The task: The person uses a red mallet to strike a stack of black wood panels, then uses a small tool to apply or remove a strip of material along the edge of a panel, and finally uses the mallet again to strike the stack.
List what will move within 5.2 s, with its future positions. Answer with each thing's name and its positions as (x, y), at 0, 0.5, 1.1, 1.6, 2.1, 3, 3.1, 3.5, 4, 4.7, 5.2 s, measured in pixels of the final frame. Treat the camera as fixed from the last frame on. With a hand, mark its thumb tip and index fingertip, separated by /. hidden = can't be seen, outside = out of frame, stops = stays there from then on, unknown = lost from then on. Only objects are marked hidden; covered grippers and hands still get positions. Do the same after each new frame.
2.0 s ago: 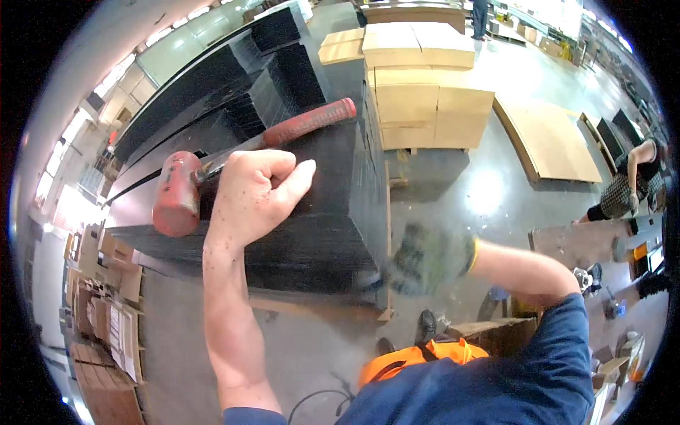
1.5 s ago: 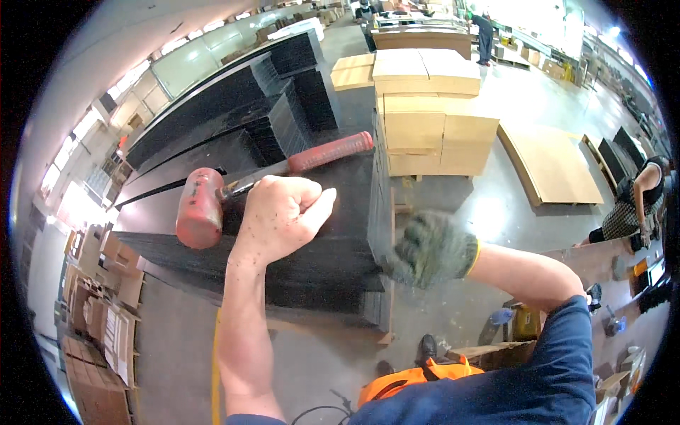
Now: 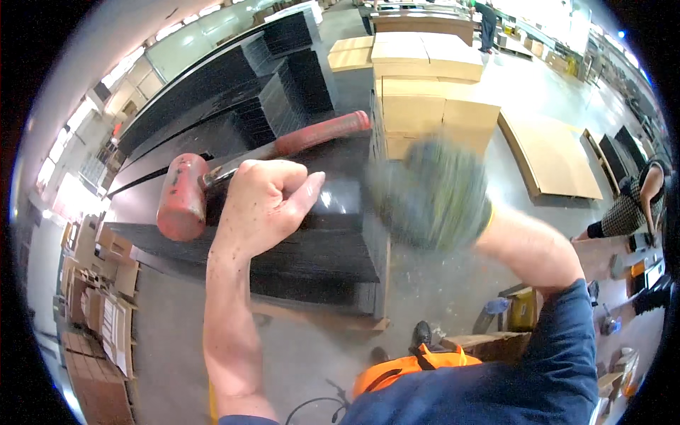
small flat dark metal scraper blade: hidden hidden (367, 285) hidden hidden hidden (371, 273) (325, 152) (293, 157) (278, 197) (391, 274)
left hand: (315, 179)/(282, 200) (309, 183)/(275, 204) (290, 172)/(267, 200) (288, 178)/(269, 201) (291, 168)/(267, 194) (294, 166)/(275, 191) (292, 167)/(273, 192) (297, 167)/(284, 187) (372, 275)/(321, 280) (367, 288)/(353, 285) (369, 291)/(357, 283)
right hand: (405, 230)/(388, 215) (412, 220)/(393, 204) (386, 249)/(370, 249) (364, 202)/(340, 193) (395, 211)/(376, 207) (395, 197)/(372, 182) (394, 201)/(367, 183) (358, 184)/(324, 160) (335, 187)/(313, 170) (343, 207)/(320, 206) (400, 251)/(381, 250)

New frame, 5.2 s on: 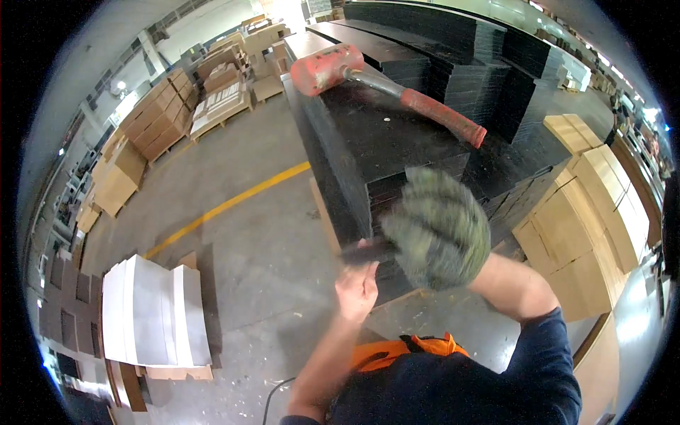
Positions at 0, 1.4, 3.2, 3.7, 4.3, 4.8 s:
small flat dark metal scraper blade: (372, 252) (380, 256) (376, 256) (385, 258) (385, 266) (381, 276)
left hand: (369, 265)/(369, 249) (359, 256)/(369, 254) (358, 267)/(360, 264) (364, 251)/(370, 264) (368, 259)/(368, 268) (374, 268)/(375, 277)
right hand: (402, 254)/(384, 226) (397, 256)/(402, 245) (393, 268)/(397, 266) (386, 273)/(391, 270) (387, 276)/(390, 271) (384, 281)/(384, 278)

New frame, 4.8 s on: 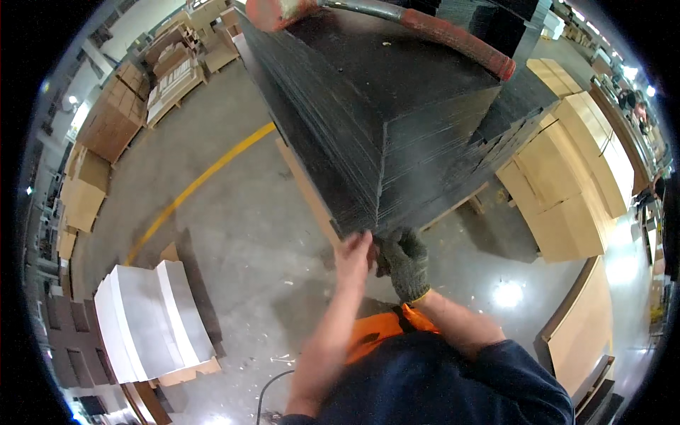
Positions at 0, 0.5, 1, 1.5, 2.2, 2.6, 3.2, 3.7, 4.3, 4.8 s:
small flat dark metal scraper blade: (378, 238) (377, 250) (382, 246) (390, 252) (407, 250) (402, 255) (383, 237) (381, 237) (376, 238) (378, 254)
left hand: (369, 229)/(371, 239) (364, 229)/(369, 239) (365, 242)/(374, 249) (379, 262)/(372, 269) (375, 223)/(361, 226) (377, 225)/(360, 222) (369, 239)/(374, 248) (362, 232)/(367, 243) (357, 230)/(364, 246) (363, 232)/(367, 251)
right hand: (383, 244)/(383, 240) (384, 240)/(387, 232) (388, 236)/(395, 224) (403, 243)/(407, 237) (425, 242)/(431, 238) (421, 251)/(429, 244) (401, 235)/(408, 223) (392, 232)/(397, 222) (390, 246)/(393, 238) (382, 251)/(383, 243)

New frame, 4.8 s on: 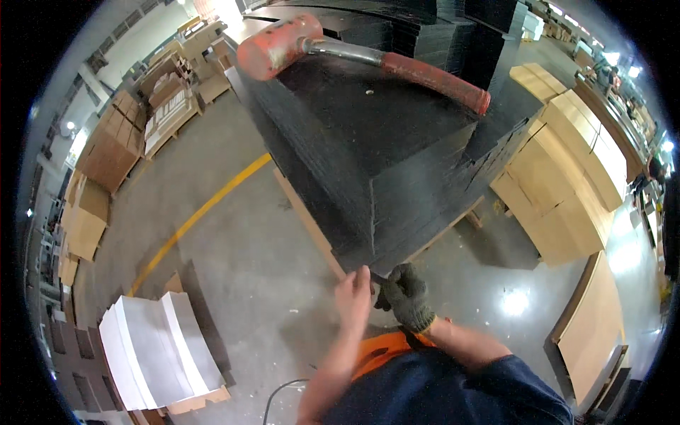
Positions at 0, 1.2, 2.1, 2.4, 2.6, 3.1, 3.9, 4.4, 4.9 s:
small flat dark metal scraper blade: (378, 279) (378, 263) (414, 261) (411, 261) (416, 262) (420, 267) (427, 264) (407, 255) (429, 247)
left hand: (363, 260)/(368, 277) (359, 265)/(371, 276) (374, 258)/(359, 264) (376, 253)/(359, 252) (373, 250)/(363, 250) (391, 273)/(359, 245) (377, 257)/(366, 241) (378, 258)/(369, 240) (381, 256)/(362, 239)
right hand: (382, 277)/(382, 269) (386, 258)/(396, 249) (431, 255)/(438, 256) (430, 255)/(439, 256) (435, 257)/(444, 257) (441, 263)/(447, 262) (448, 265)/(447, 251) (419, 271)/(425, 248) (436, 263)/(433, 248)

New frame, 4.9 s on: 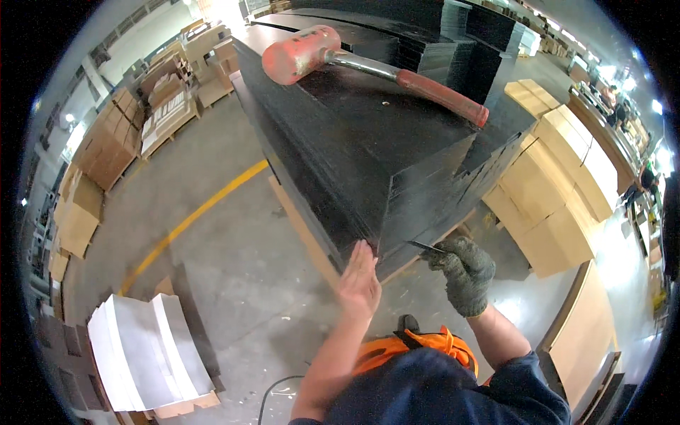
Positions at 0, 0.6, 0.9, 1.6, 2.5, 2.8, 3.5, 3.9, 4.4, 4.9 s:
small flat dark metal scraper blade: (428, 248) (377, 246) (375, 244) (365, 218) (375, 194) (380, 245) (372, 225) (366, 211) (381, 224) (391, 232)
left hand: (381, 258)/(365, 241) (376, 251)/(364, 227) (369, 256)/(361, 228) (374, 252)/(359, 235) (345, 205)/(333, 178) (343, 123)/(345, 115) (338, 111)/(345, 119) (346, 117)/(351, 126) (358, 121)/(366, 126) (367, 128)/(378, 126)
right hand: (435, 262)/(432, 249) (407, 268)/(397, 251) (417, 271)/(400, 246) (415, 248)/(385, 229) (425, 207)/(419, 182) (418, 252)/(404, 233) (426, 222)/(396, 158) (425, 219)/(403, 179) (436, 248)/(415, 229) (488, 189)/(464, 180)

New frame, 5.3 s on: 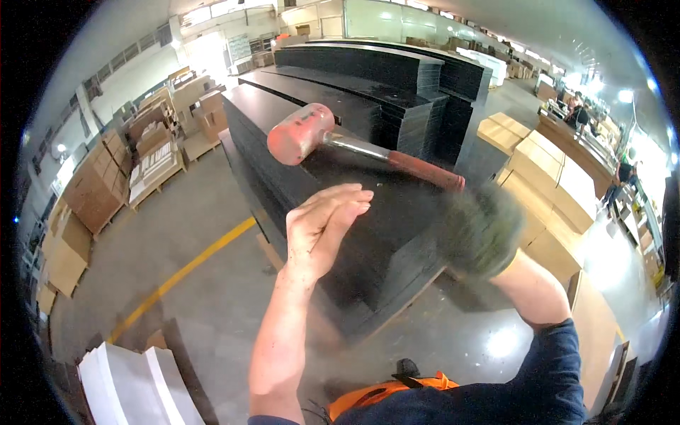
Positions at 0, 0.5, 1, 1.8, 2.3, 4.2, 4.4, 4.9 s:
small flat dark metal scraper blade: (386, 271) (386, 240) (356, 185) (504, 218) (447, 231) (406, 195) (405, 206) (412, 207)
left hand: (354, 205)/(361, 207) (358, 231)/(351, 204) (359, 289)/(332, 259) (357, 302)/(334, 282) (358, 308)/(347, 299) (376, 253)/(351, 233) (368, 278)/(337, 240) (351, 305)/(332, 297)
right hand: (442, 236)/(431, 224) (417, 251)/(403, 222) (386, 242)/(375, 216) (479, 247)/(477, 224) (446, 252)/(443, 247) (413, 215)/(411, 208) (417, 212)/(417, 204) (416, 215)/(422, 194)

